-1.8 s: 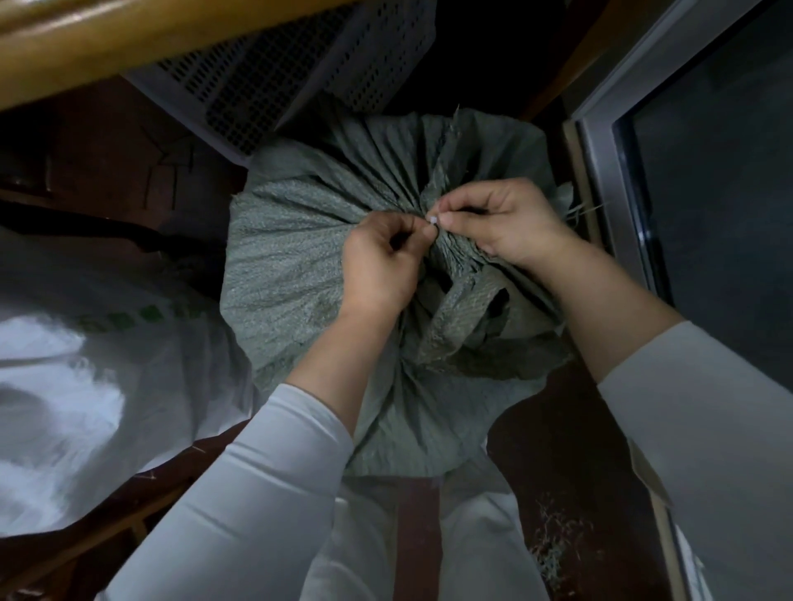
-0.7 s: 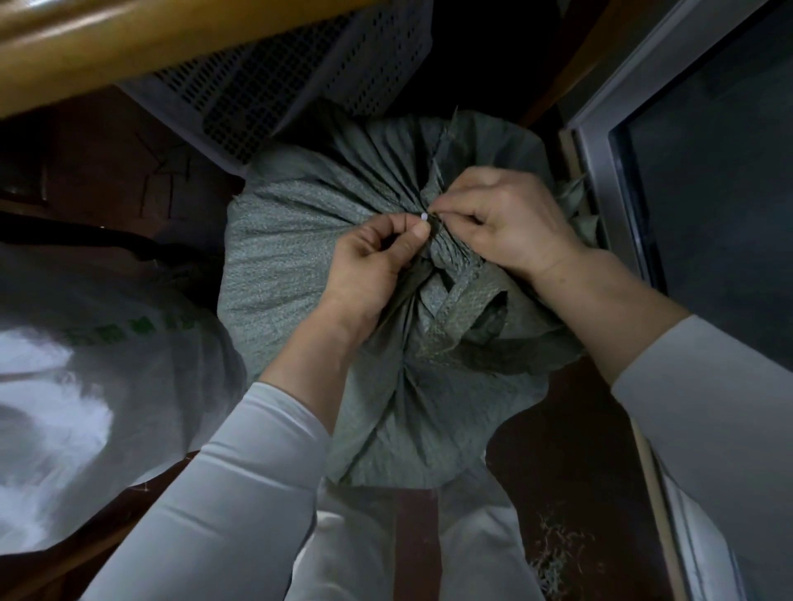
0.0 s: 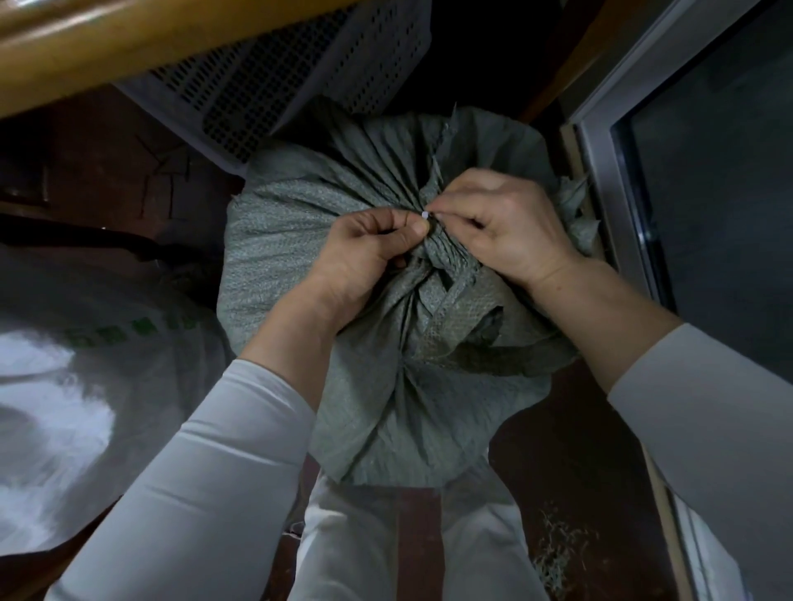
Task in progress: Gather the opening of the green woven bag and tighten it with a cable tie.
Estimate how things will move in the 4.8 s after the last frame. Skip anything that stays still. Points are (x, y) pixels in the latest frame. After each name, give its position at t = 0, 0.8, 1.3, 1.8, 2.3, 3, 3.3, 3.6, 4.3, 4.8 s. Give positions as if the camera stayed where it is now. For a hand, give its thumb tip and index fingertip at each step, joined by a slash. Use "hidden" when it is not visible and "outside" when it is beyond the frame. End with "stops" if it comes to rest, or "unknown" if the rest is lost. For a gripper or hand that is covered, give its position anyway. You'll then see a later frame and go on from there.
white cable tie: (425, 216) (435, 219) (446, 222) (448, 226) (473, 235) hidden hidden hidden (464, 270) (461, 261)
left hand: (426, 229)/(433, 232) (441, 227)/(435, 231) (450, 223)/(440, 219) (455, 230)/(423, 221) (456, 250)/(461, 236) (464, 230)/(451, 219) (459, 245)/(451, 238) (452, 261)/(453, 256) (457, 286)/(458, 279) (468, 302)/(471, 272)
right hand: (444, 208)/(430, 202) (438, 207)/(429, 204) (459, 215)/(450, 218) (456, 213)/(450, 222) (483, 216)/(477, 218) (470, 190)/(451, 182) (474, 225)/(474, 246) (473, 239)/(481, 266) (469, 267)/(475, 264) (475, 257)/(471, 265)

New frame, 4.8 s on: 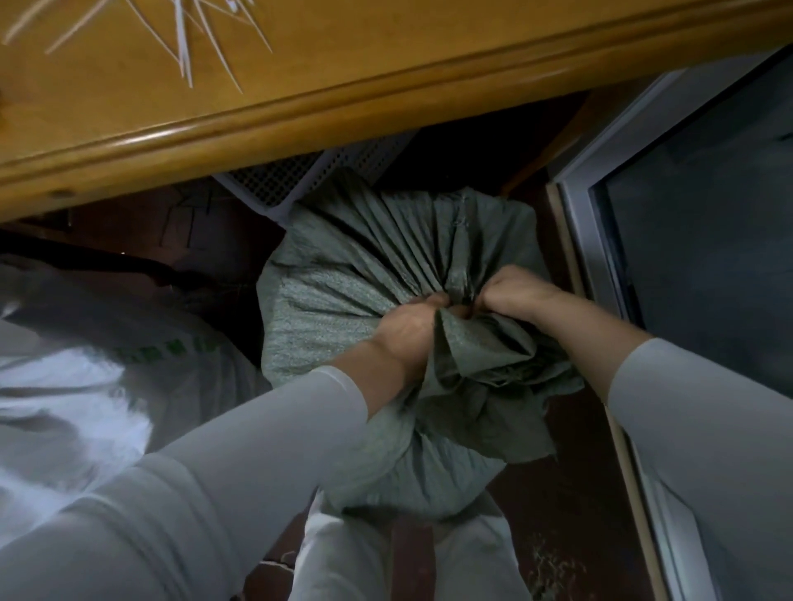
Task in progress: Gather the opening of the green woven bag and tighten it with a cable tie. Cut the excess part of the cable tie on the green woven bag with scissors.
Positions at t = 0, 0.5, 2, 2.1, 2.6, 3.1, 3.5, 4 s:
green woven bag: (409, 347) (402, 359) (293, 386) (293, 386) (413, 346) (416, 345) (414, 336) (413, 335)
black-handled scissors: hidden outside outside outside (606, 146) (547, 265) (528, 282) (520, 284)
white cable tie: (470, 303) (468, 296) hidden hidden (465, 260) (456, 254) (451, 251) (455, 258)
left hand: (477, 336)/(476, 311) (449, 322)/(445, 296) outside (43, 81)/(29, 25) (519, 242)/(499, 271) (478, 267)/(452, 247) (455, 254)/(455, 263) (467, 239)/(461, 239)
right hand: (479, 299)/(475, 305) (484, 275)/(479, 283) outside outside/(5, 8) (637, 137)/(548, 166) (534, 286)/(538, 282) (531, 295)/(537, 290) (521, 297)/(532, 289)

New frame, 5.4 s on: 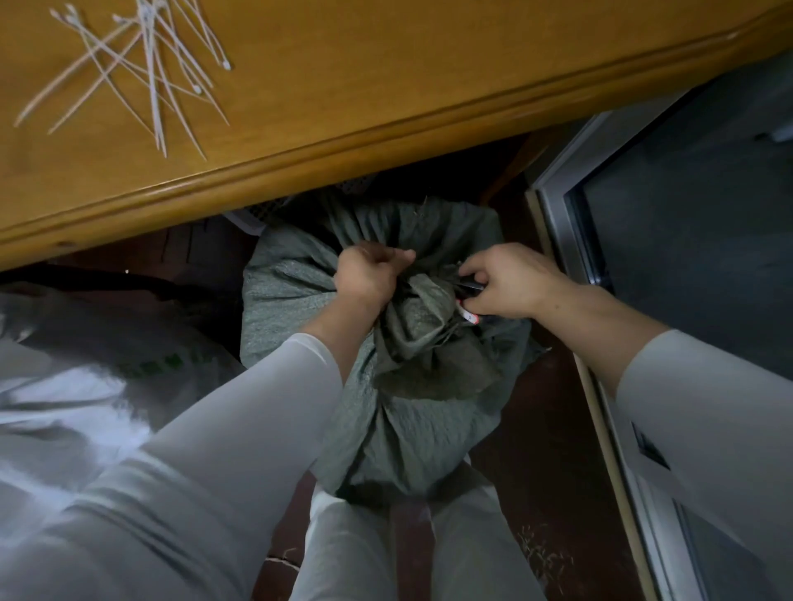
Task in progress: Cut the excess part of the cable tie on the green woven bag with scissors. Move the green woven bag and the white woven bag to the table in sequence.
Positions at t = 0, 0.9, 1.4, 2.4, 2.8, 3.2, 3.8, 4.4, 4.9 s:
black-handled scissors: (461, 290) (443, 287) (465, 236) outside outside stops
left hand: (423, 247)/(417, 254) (410, 241)/(399, 243) (318, 190)/(319, 175) outside outside (183, 278)/(196, 263) (402, 322)/(399, 276) (415, 321)/(406, 288) (399, 328)/(397, 287)
right hand: (455, 300)/(455, 276) (435, 293)/(439, 274) (466, 272)/(487, 201) outside outside (283, 225)/(290, 213) (426, 334)/(423, 298) (357, 268)/(357, 255) (452, 307)/(443, 283)

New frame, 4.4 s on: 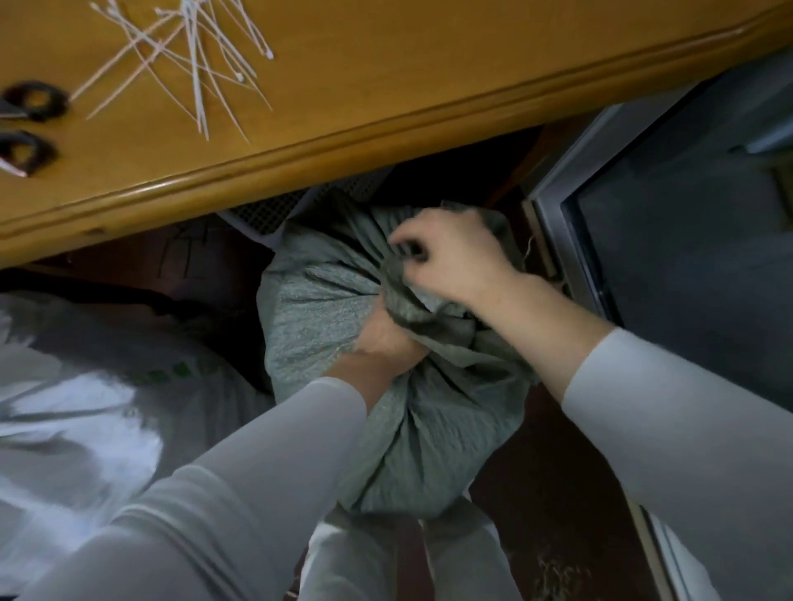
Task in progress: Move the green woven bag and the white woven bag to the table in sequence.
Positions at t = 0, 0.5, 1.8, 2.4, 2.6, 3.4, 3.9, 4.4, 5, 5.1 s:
green woven bag: (396, 357) (398, 357) (423, 375) (529, 439) (609, 485) hidden hidden hidden hidden hidden
left hand: (445, 312)/(431, 281) (426, 321)/(422, 281) (332, 392)/(332, 388) outside/(476, 503) outside unknown
right hand: (392, 255)/(389, 244) (479, 297)/(467, 276) (499, 342)/(494, 347) outside unknown

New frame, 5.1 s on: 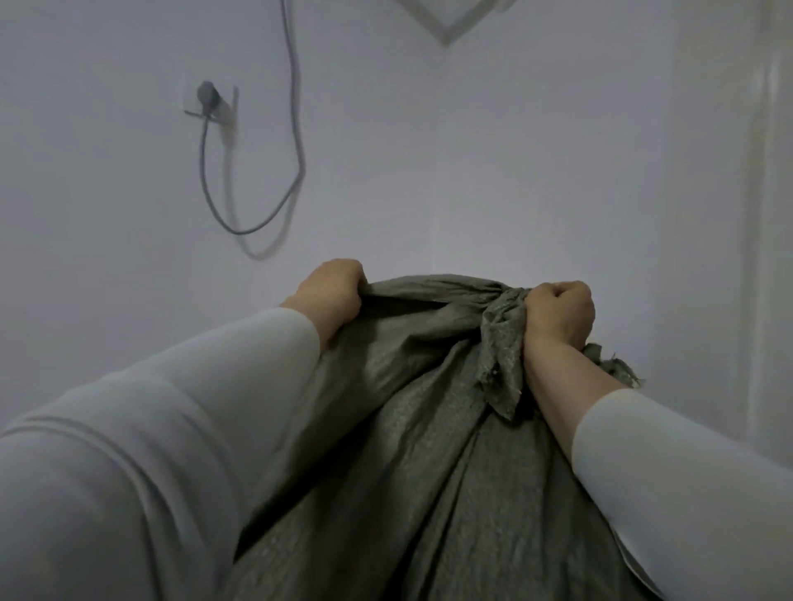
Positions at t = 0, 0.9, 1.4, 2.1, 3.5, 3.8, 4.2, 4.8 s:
green woven bag: (434, 446) outside (406, 544) (420, 546) outside outside outside (353, 538)
left hand: (351, 296)/(358, 288) outside/(261, 552) (256, 503)/(279, 497) (328, 464)/(302, 461) (333, 512)/(307, 494) (355, 526)/(329, 493) (350, 521)/(321, 488) unknown
right hand: (560, 286)/(555, 288) (448, 417)/(469, 420) (446, 372)/(464, 359) (485, 403)/(490, 403) (375, 504)/(389, 466) (378, 498)/(381, 473) (378, 500)/(376, 449) unknown

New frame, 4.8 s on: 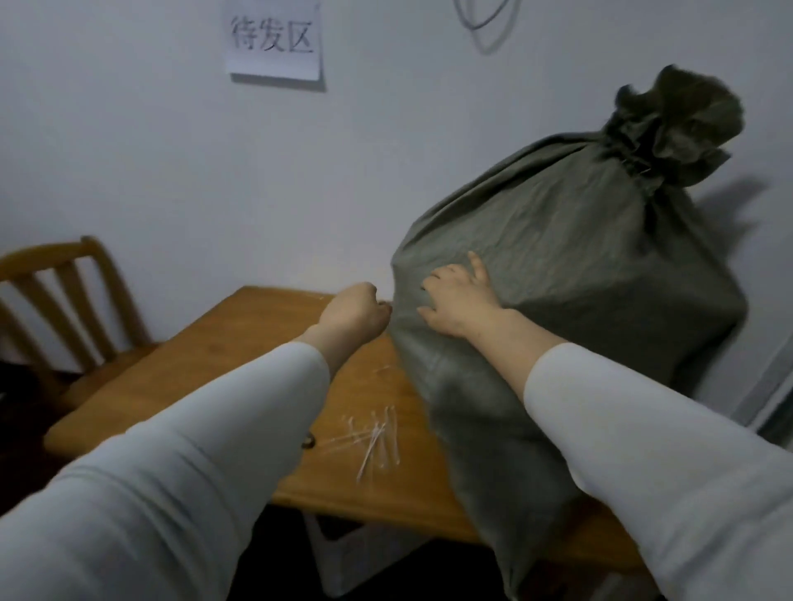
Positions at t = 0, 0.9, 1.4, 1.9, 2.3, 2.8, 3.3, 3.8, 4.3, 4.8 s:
left hand: (383, 301)/(380, 303) outside outside (38, 570)/(49, 547) (48, 572)/(62, 538) (23, 590)/(20, 573) outside outside outside unknown
right hand: (417, 304)/(423, 284) (61, 560)/(79, 541) (106, 564)/(104, 566) (90, 548)/(91, 540) outside/(73, 586) (96, 561)/(114, 561) outside outside outside unknown

